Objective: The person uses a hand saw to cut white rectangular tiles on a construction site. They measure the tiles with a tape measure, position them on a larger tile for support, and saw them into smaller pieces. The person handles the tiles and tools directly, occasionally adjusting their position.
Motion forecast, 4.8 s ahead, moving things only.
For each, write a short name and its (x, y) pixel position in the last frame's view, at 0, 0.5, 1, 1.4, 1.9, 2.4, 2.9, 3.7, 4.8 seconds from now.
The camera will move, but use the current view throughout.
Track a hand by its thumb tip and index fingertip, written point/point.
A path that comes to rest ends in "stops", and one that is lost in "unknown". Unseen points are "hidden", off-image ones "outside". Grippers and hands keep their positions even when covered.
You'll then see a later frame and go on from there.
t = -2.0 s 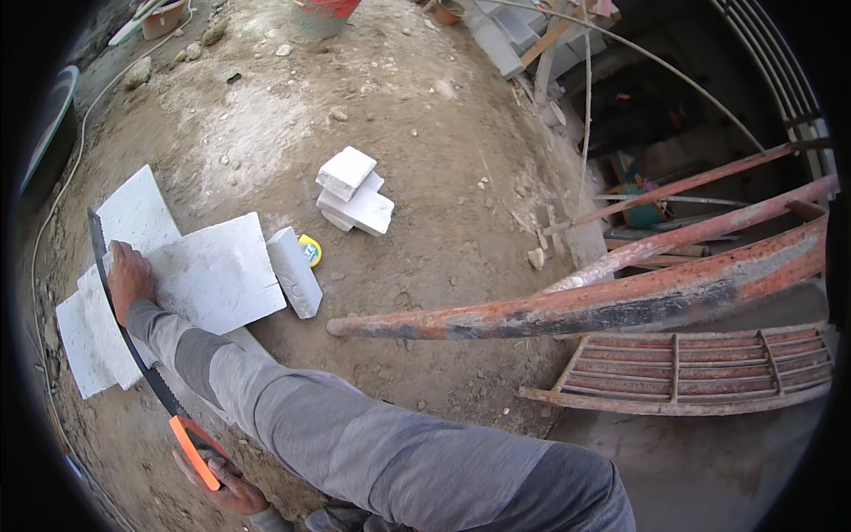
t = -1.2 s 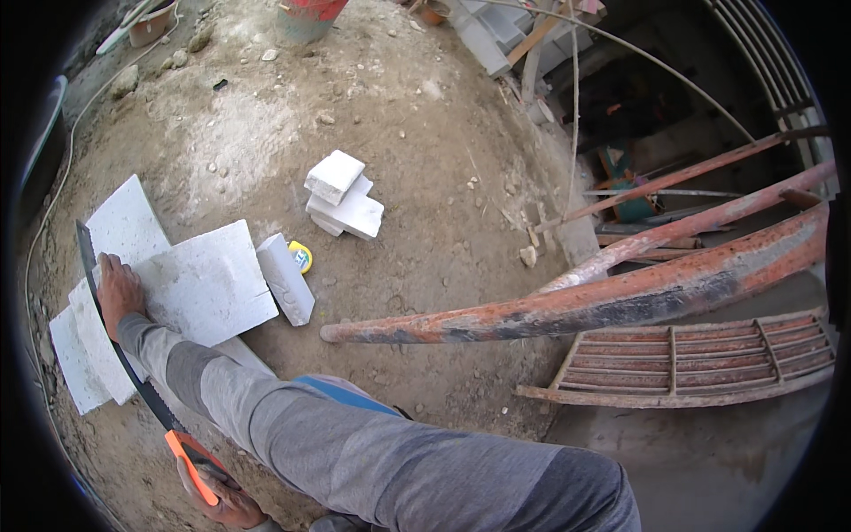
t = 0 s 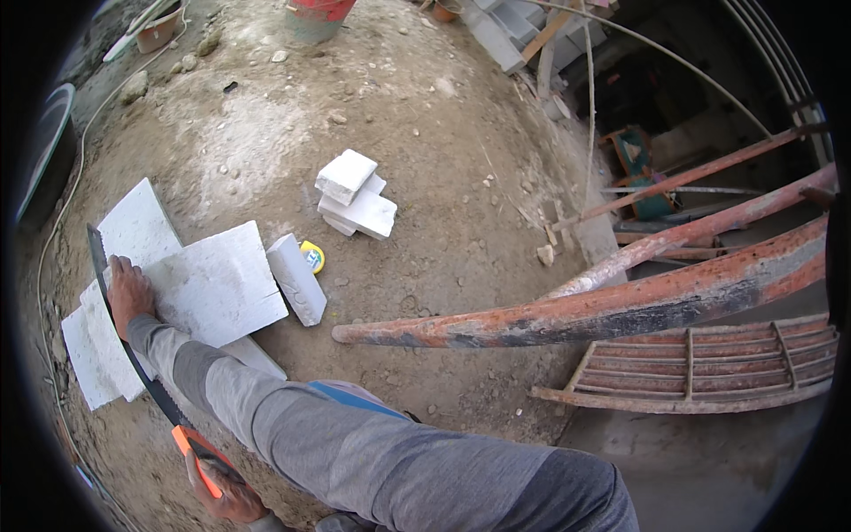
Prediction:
hand saw with orange handle: (164, 402) (168, 423) (171, 428) (164, 406) (156, 389) (191, 443) (155, 408) (185, 422) (166, 410)
left hand: (204, 470)/(184, 456) (207, 489)/(192, 472) (210, 498)/(197, 481) (191, 469)/(180, 453) (188, 463)/(176, 449) (228, 502)/(216, 488) (189, 455)/(180, 445) (227, 470)/(218, 461) (202, 449)/(193, 440)

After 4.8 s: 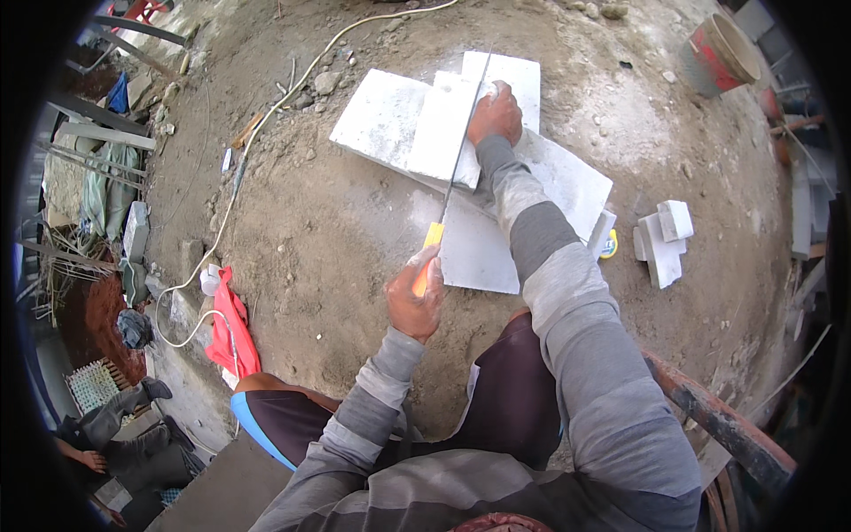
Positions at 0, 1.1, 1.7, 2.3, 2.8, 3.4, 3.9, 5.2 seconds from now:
hand saw with orange handle: (443, 210) (433, 253) (450, 219) (441, 239) (436, 260) (441, 226) (440, 251) (438, 235)
left hand: (436, 262)/(433, 248) (403, 321)/(402, 302) (435, 282)/(433, 270) (427, 300)/(429, 288) (422, 330)/(423, 318) (429, 283)/(432, 271) (428, 310)/(430, 294) (427, 291)/(421, 275)

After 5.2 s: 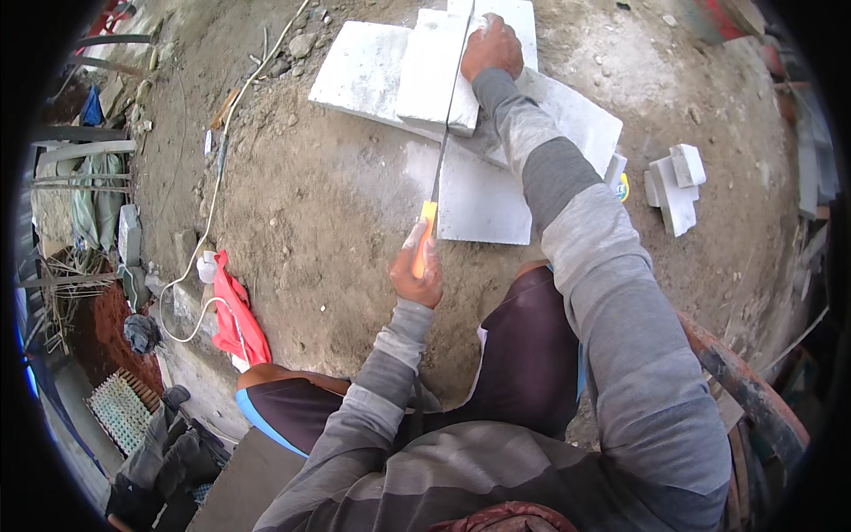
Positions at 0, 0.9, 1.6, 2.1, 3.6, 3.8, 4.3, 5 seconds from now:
hand saw with orange handle: (435, 186) (434, 203) (432, 207) (434, 203) (438, 168) (430, 226) (435, 206) (431, 263)
long white rectangular tile: hidden hidden hidden hidden hidden hidden (478, 96) (583, 142)
left hand: (427, 249)/(420, 231) (425, 259)/(419, 239) (423, 272)/(419, 255) (427, 259)/(424, 242) (431, 227)/(430, 212) (423, 283)/(421, 267) (425, 267)/(422, 251) (409, 342)/(410, 327)
right hand: (476, 28)/(490, 17) (485, 28)/(500, 18) (484, 28)/(499, 18) (485, 28)/(501, 17) (482, 27)/(499, 18) (485, 29)/(501, 22) (482, 40)/(520, 23) (610, 98)/(562, 85)

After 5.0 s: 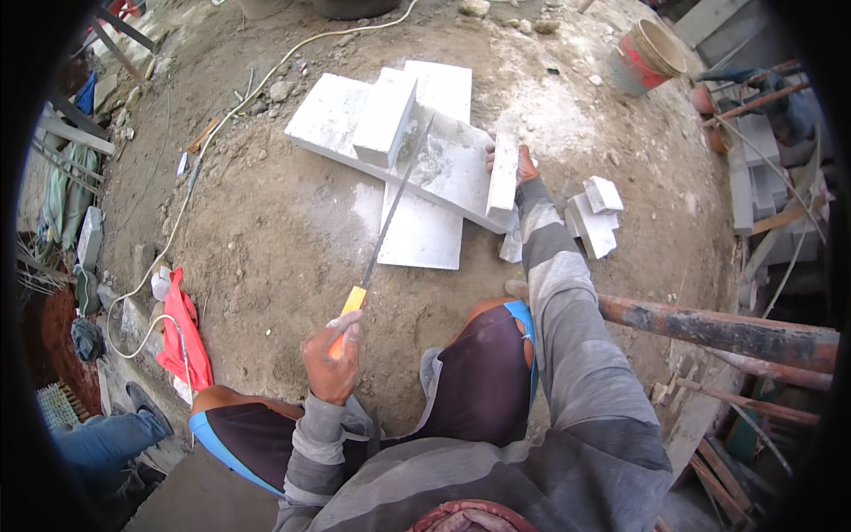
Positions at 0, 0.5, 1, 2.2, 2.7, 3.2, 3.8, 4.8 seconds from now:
hand saw with orange handle: (374, 258) (236, 302) (249, 276) (285, 283) (279, 286) (278, 282) (281, 285) (293, 278)
long white rectangular tile: (503, 174) (498, 178) (510, 178) (521, 173) (521, 173) (521, 173) (521, 173) (526, 161)
long white rectangular tile: (593, 230) (593, 230) (593, 230) (593, 230) (599, 225) (599, 197) (533, 175) (555, 161)
left hand: (352, 329)/(353, 317) (167, 359)/(163, 345) (199, 318)/(198, 308) (230, 316)/(228, 307) (223, 324)/(225, 319) (224, 320)/(223, 309) (230, 320)/(232, 309) (249, 315)/(247, 299)
right hand: (528, 140)/(490, 135) (513, 145)/(516, 155) (531, 158)/(542, 167) (576, 197)/(575, 210) (597, 210)/(594, 224) (602, 192)/(621, 213) (556, 167)/(548, 170) (496, 199)/(554, 175)

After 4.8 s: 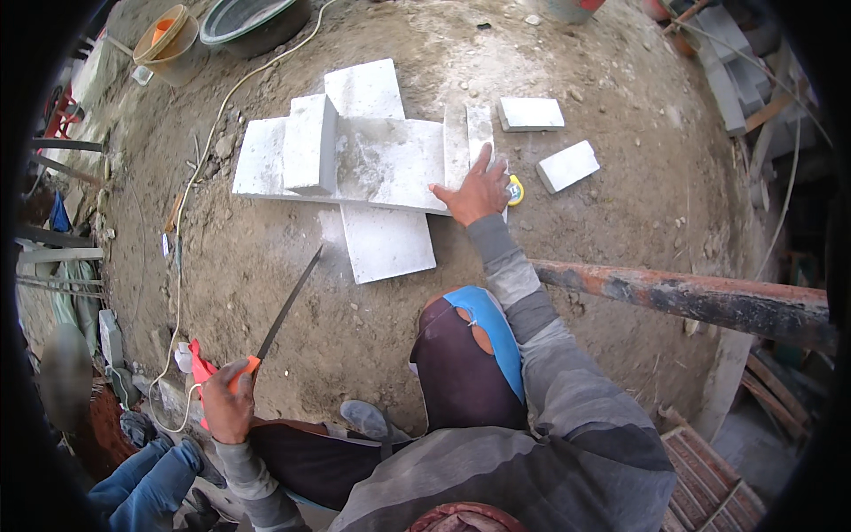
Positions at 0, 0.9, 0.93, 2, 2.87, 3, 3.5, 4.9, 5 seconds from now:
hand saw with orange handle: (271, 334) (266, 337) (266, 336) (265, 338) (266, 339) (264, 342) (266, 337) (258, 354) (263, 348)
long white rectangular tile: (456, 144) (444, 151) (445, 150) (523, 151) stops
long white rectangular tile: (481, 136) (469, 141) (470, 140) (579, 148) (422, 107) (418, 126) (414, 133) (399, 143) (399, 143)
left hand: (244, 379)/(239, 365) (245, 381)/(240, 366) (246, 380)/(241, 365) (260, 389)/(255, 373) (267, 392)/(262, 379) (268, 392)/(263, 379) (270, 389)/(265, 376) (283, 390)/(278, 386) (289, 389)/(283, 386)
right hand: (441, 191)/(495, 145) (509, 177)/(467, 158) (510, 177)/(468, 157) (560, 149)/(587, 154) (442, 107)/(443, 108) (424, 135)/(452, 118) (415, 171)/(448, 135) (294, 180)/(312, 123) (299, 178)/(317, 121)

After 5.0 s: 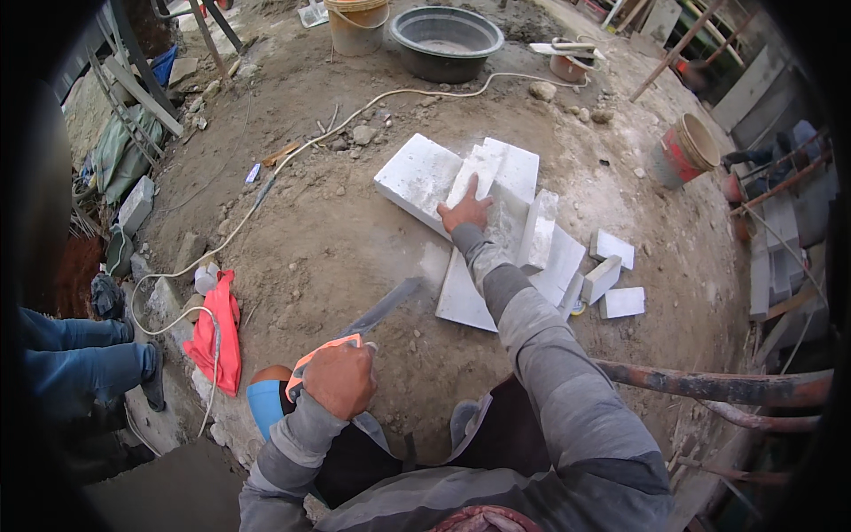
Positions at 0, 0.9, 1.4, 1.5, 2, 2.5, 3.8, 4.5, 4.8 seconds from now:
hand saw with orange handle: (364, 321) (365, 311) (367, 311) (368, 312) (384, 306) (413, 314) (396, 339) (461, 321) (461, 321)
thick white block: (476, 176) (479, 203) (479, 203) (479, 203) (479, 203) (479, 203) (479, 203) (479, 203) (484, 199)
long white rectangular tile: (539, 230) (541, 224) (511, 187) (511, 186) (509, 186) (506, 185) (548, 234) stops
left hand: (367, 368)/(361, 363) (358, 358)/(356, 353) (360, 360)/(356, 356) (359, 361)/(355, 357) (353, 359)/(353, 347) (355, 357)/(357, 344) (372, 383)/(365, 367) (473, 230)/(475, 201) (470, 231)/(476, 202)
right hand: (441, 206)/(481, 174) (541, 228)/(547, 226) (505, 195)/(523, 194) (500, 191)/(522, 192) (480, 227)/(519, 204) (471, 227)/(508, 202) (530, 257)/(524, 281) (585, 304)/(585, 311) (569, 304)/(571, 318)

